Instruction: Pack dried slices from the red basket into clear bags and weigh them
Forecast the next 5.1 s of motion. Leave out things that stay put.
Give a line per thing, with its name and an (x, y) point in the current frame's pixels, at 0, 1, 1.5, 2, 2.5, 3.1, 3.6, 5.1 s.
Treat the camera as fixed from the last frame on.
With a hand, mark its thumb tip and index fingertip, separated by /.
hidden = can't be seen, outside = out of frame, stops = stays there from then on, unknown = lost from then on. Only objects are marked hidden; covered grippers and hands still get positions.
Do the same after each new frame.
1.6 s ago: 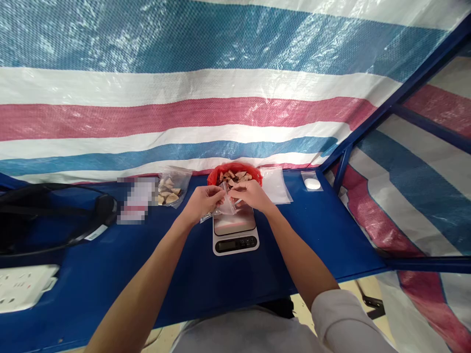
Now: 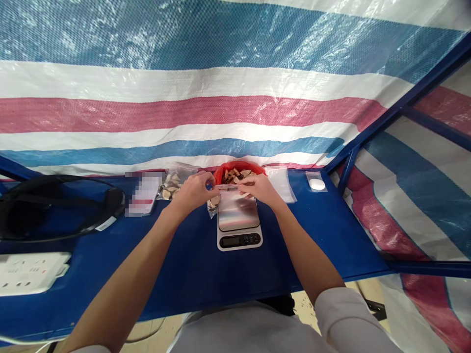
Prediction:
clear zip bag for dried slices: (226, 200) (224, 200) (224, 193) (225, 177) (228, 165) (226, 163) (228, 160) (231, 161)
left hand: (216, 189)/(215, 188) (226, 195)/(224, 179) (223, 199)/(220, 182) (220, 183)/(213, 175) (225, 169)/(216, 157) (217, 157)/(215, 160) (221, 149)/(219, 156) (224, 153)/(223, 159)
right hand: (236, 188)/(235, 189) (220, 183)/(222, 188) (230, 181)/(228, 181) (245, 173)/(242, 172) (248, 160)/(245, 162) (241, 164)/(240, 165) stops

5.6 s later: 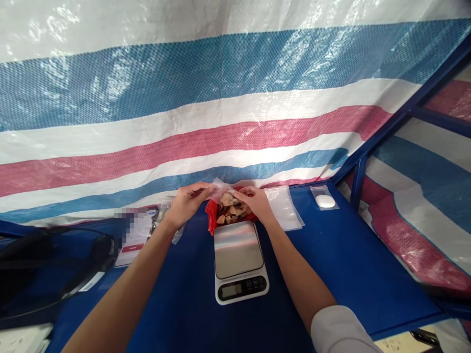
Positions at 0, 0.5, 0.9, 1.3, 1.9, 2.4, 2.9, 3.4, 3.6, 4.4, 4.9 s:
clear zip bag for dried slices: (223, 192) (223, 192) (222, 193) (222, 193) (221, 194) (223, 193) (214, 198) (207, 201) (205, 203) (226, 230) (221, 249)
left hand: (216, 189)/(217, 191) (214, 187)/(214, 187) (214, 184)/(214, 189) (214, 183)/(216, 187) (214, 181)/(214, 185) (220, 180)/(221, 184) (207, 189)/(206, 192) (196, 192)/(198, 192) (191, 195)/(193, 196) (208, 229)/(211, 225) (232, 234)/(230, 228)
right hand: (233, 192)/(238, 194) (235, 193)/(237, 193) (237, 196)/(237, 193) (233, 200)/(232, 191) (237, 198)/(236, 191) (235, 193)/(234, 193) (226, 198)/(226, 201) (223, 197)/(223, 200) (224, 198)/(223, 198) (243, 219)/(242, 212) (238, 227)/(235, 220)

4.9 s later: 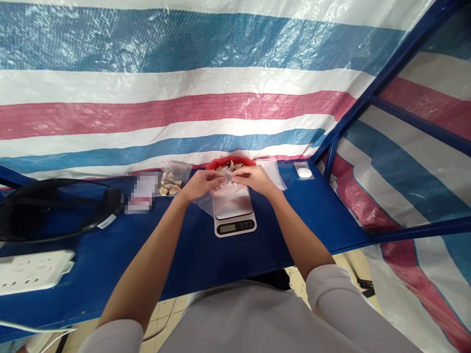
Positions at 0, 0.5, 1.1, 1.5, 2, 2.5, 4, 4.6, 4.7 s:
clear zip bag for dried slices: (219, 195) (231, 194) (230, 196) (230, 195) (236, 190) (271, 171) (265, 177) (268, 174) (268, 174)
left hand: (229, 180)/(227, 181) (226, 179)/(224, 180) (226, 178)/(226, 180) (227, 179)/(228, 179) (231, 173)/(232, 178) (264, 176)/(267, 175) (270, 195)/(267, 188) (257, 189)/(256, 182) (247, 187)/(247, 181)
right hand: (233, 179)/(231, 176) (238, 176)/(237, 175) (234, 177)/(235, 180) (231, 178)/(232, 180) (250, 172)/(247, 174) (277, 158)/(276, 160) (263, 174)/(258, 169) (266, 178)/(261, 173) (265, 184)/(259, 179)

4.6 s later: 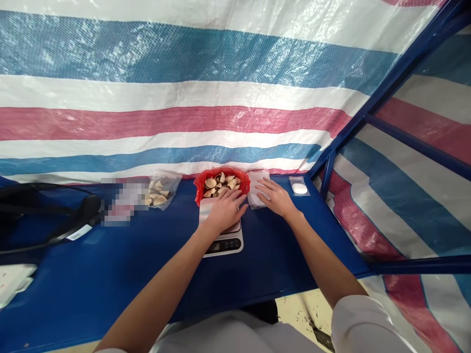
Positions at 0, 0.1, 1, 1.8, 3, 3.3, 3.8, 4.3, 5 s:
clear zip bag for dried slices: (161, 190) (161, 190) (161, 190) (161, 190) (166, 192) (166, 192) (205, 203) (213, 215) (211, 216)
left hand: (247, 205)/(247, 197) (236, 204)/(238, 196) (191, 217)/(192, 204) (180, 205)/(184, 196) (177, 199)/(180, 194) (177, 196)/(177, 190) (199, 207)/(202, 197) (204, 210)/(207, 205) (208, 203)/(210, 203)
right hand: (258, 194)/(254, 188) (257, 200)/(251, 195) (246, 220)/(241, 210) (244, 214)/(239, 206) (244, 211)/(238, 205) (244, 208)/(237, 202) (225, 201)/(221, 187) (226, 201)/(225, 193) (217, 198)/(218, 193)

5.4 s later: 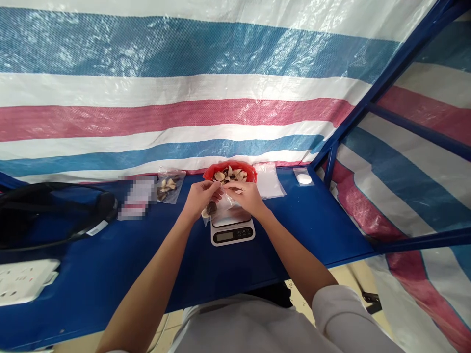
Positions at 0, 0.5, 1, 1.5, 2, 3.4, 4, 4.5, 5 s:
clear zip bag for dried slices: (221, 202) (221, 199) (222, 198) (221, 199) (222, 199) (222, 196) (218, 190) stops
left hand: (224, 181)/(222, 191) (226, 182)/(224, 188) (223, 184)/(218, 191) (230, 184)/(227, 191) (230, 185)/(228, 190) (216, 184)/(210, 185) (224, 193)/(220, 176) (224, 191)/(221, 176) (224, 186)/(223, 173)
right hand: (224, 190)/(221, 188) (225, 186)/(224, 189) (229, 182)/(230, 187) (227, 188)/(224, 188) (228, 188)/(227, 191) (230, 183)/(229, 184) (226, 180)/(225, 180) (230, 177)/(228, 179) (220, 178)/(224, 181)

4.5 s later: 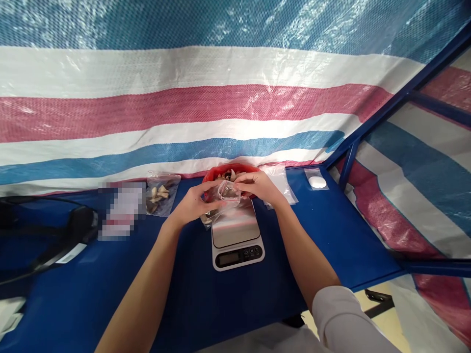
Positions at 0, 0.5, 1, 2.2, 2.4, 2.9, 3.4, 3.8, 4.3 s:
clear zip bag for dried slices: (222, 201) (219, 204) (221, 194) (231, 163) (231, 163) (231, 162) (231, 161) (234, 162) (229, 159)
left hand: (228, 204)/(223, 183) (228, 198)/(226, 179) (223, 200)/(221, 187) (228, 164)/(218, 154) (227, 159)/(219, 156) (228, 149)/(224, 149) (230, 147)/(224, 153) (234, 149)/(227, 153) (224, 146)/(218, 151)
right hand: (234, 186)/(232, 187) (223, 188)/(227, 191) (228, 178)/(228, 181) (253, 160)/(250, 161) (248, 163)/(245, 164) (244, 166)/(241, 166) (247, 165)/(244, 166) (250, 165)/(246, 167) (245, 168)/(241, 170)

